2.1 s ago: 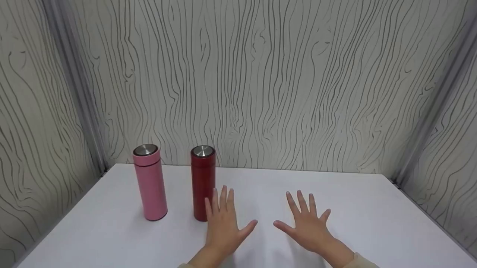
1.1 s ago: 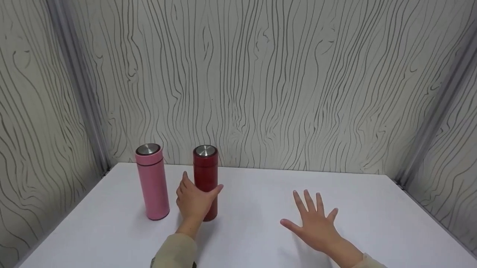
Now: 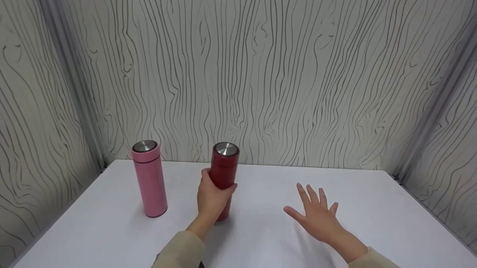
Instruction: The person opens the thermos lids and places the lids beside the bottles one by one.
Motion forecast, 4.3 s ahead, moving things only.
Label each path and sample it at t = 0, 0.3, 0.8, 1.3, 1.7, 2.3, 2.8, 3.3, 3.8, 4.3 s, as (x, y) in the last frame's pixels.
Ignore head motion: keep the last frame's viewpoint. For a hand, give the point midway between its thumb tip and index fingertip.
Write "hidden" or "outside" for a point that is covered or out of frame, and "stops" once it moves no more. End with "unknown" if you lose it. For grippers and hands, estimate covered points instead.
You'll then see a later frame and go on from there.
red thermos bottle: (222, 187) (239, 193) (247, 196) (253, 199) stops
red thermos lid: (225, 153) (252, 161) (269, 168) (277, 168) (280, 168) stops
left hand: (231, 183) (250, 191) (262, 197) (268, 198) stops
right hand: (297, 202) (303, 193) (296, 170) (278, 170) (279, 169) (281, 171) stops

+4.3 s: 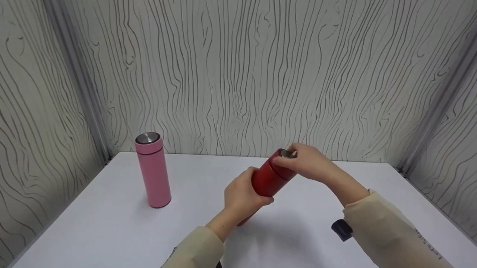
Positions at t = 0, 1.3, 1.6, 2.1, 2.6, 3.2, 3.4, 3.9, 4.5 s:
red thermos bottle: (258, 191) (259, 191) (258, 192) (258, 191) (257, 191) (249, 185) (248, 184) stops
red thermos lid: (284, 161) (286, 163) (287, 163) (287, 163) (287, 165) (307, 179) (308, 201) (304, 226) (301, 235)
left hand: (273, 191) (274, 193) (273, 193) (273, 193) (273, 193) (262, 185) (260, 184) (258, 182) (259, 180)
right hand: (286, 164) (288, 161) (286, 164) (289, 166) (288, 166) (309, 181) (310, 206) (308, 233) (308, 242)

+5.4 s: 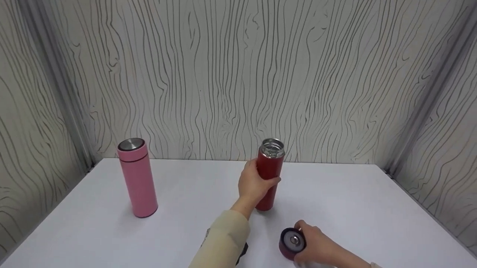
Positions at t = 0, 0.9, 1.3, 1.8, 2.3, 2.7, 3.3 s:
left hand: (276, 175) (275, 177) (272, 178) (253, 178) (238, 181) (228, 183) (174, 186)
right hand: (300, 252) (300, 253) (295, 239) (289, 213) (276, 206) (264, 204) (258, 205)

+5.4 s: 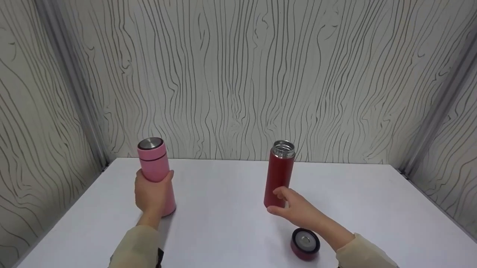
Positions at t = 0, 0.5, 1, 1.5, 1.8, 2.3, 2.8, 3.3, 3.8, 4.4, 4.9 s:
pink thermos bottle: (158, 182) (179, 181) (202, 181) (215, 182) (228, 184) (243, 189) (246, 189) stops
pink thermos lid: (151, 148) (179, 146) (203, 147) (226, 152) (250, 159) (271, 165) (274, 165) (276, 165) stops
left hand: (165, 176) (189, 175) (210, 175) (226, 179) (243, 184) (259, 189) (263, 190) (266, 192) stops
right hand: (276, 208) (280, 207) (282, 206) (285, 202) (286, 186) (282, 165) (278, 165) (275, 165) (276, 165) (278, 166) (280, 168)

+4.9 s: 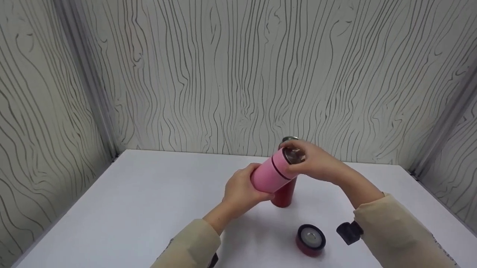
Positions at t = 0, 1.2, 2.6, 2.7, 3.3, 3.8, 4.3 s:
pink thermos bottle: (256, 185) (256, 183) (255, 184) (254, 184) (255, 180) (249, 175) (244, 173)
pink thermos lid: (287, 161) (286, 158) (287, 160) (286, 160) (293, 150) (307, 144) (309, 147)
left hand: (275, 187) (274, 186) (273, 186) (272, 186) (270, 182) (258, 173) (252, 172)
right hand: (288, 164) (287, 158) (287, 160) (288, 159) (292, 153) (311, 146) (312, 148)

